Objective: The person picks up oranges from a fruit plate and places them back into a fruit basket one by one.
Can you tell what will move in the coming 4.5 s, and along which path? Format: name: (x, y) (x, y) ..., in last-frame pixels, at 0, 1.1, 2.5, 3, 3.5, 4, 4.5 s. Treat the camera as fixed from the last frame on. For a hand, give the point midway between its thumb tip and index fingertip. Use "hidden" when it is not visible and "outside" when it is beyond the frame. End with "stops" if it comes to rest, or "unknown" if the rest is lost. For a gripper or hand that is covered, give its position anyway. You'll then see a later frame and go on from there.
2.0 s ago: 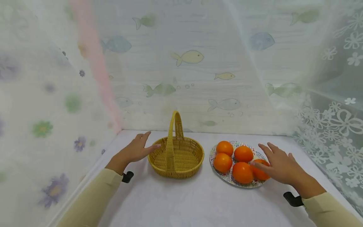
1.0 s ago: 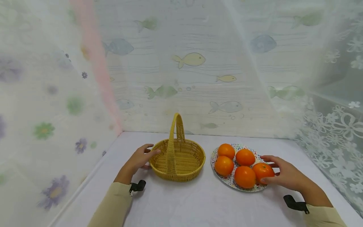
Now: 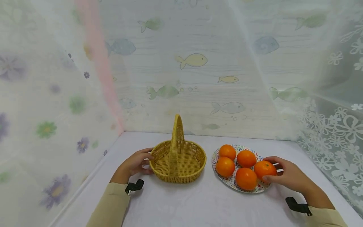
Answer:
orange: (265, 172) (243, 148) (203, 147) (195, 153) (191, 160) (189, 165) (189, 166)
right hand: (260, 168) (240, 144) (200, 145) (192, 152) (189, 158) (187, 162) (187, 163)

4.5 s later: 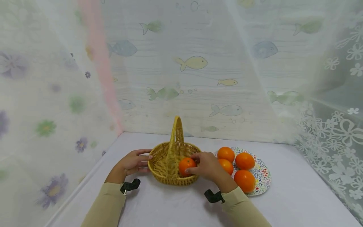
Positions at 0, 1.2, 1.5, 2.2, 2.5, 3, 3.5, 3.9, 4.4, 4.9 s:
right hand: (186, 164) (204, 150) (216, 146) (232, 147) (234, 150) (236, 154) (239, 157) (239, 159) (241, 156) (240, 152)

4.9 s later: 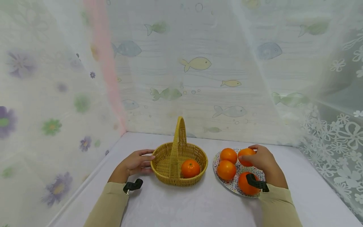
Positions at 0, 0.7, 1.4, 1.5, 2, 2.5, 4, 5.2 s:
orange: (247, 157) (244, 149) (237, 146) (235, 146) (221, 144) (209, 143) (191, 152) (190, 155)
right hand: (243, 153) (241, 146) (233, 143) (232, 143) (219, 142) (207, 141) (189, 151) (187, 154)

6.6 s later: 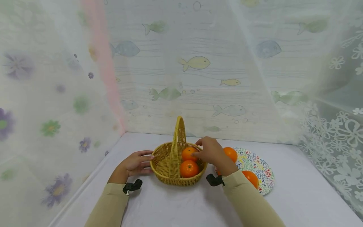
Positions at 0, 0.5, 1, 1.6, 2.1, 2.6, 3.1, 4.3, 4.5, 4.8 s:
orange: (227, 169) (227, 169) (227, 169) (227, 169) (226, 169) (226, 169) (225, 169) (221, 160) (219, 154) (214, 148)
right hand: (193, 150) (204, 152) (216, 153) (221, 157) (221, 163) (221, 166) (220, 167) (219, 159) (217, 153) (211, 147)

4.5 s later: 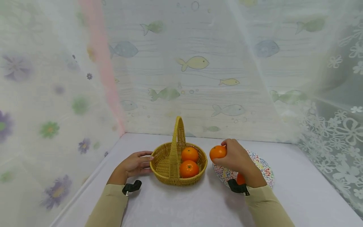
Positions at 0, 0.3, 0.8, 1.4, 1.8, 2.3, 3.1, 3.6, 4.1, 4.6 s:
orange: (218, 154) (214, 148) (204, 143) (189, 149) (184, 151) (179, 155) (171, 163) (169, 169) stops
right hand: (216, 153) (211, 147) (201, 141) (188, 148) (183, 151) (179, 155) (174, 160) (175, 163) (176, 161) (180, 155)

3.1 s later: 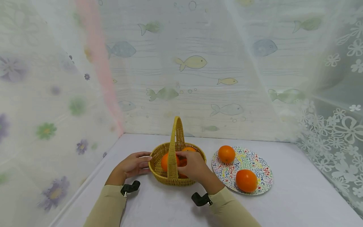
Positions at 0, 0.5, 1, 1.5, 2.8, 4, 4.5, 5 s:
right hand: (173, 160) (174, 163) (174, 161) (179, 155) (212, 146) (220, 152) (221, 153) (223, 152)

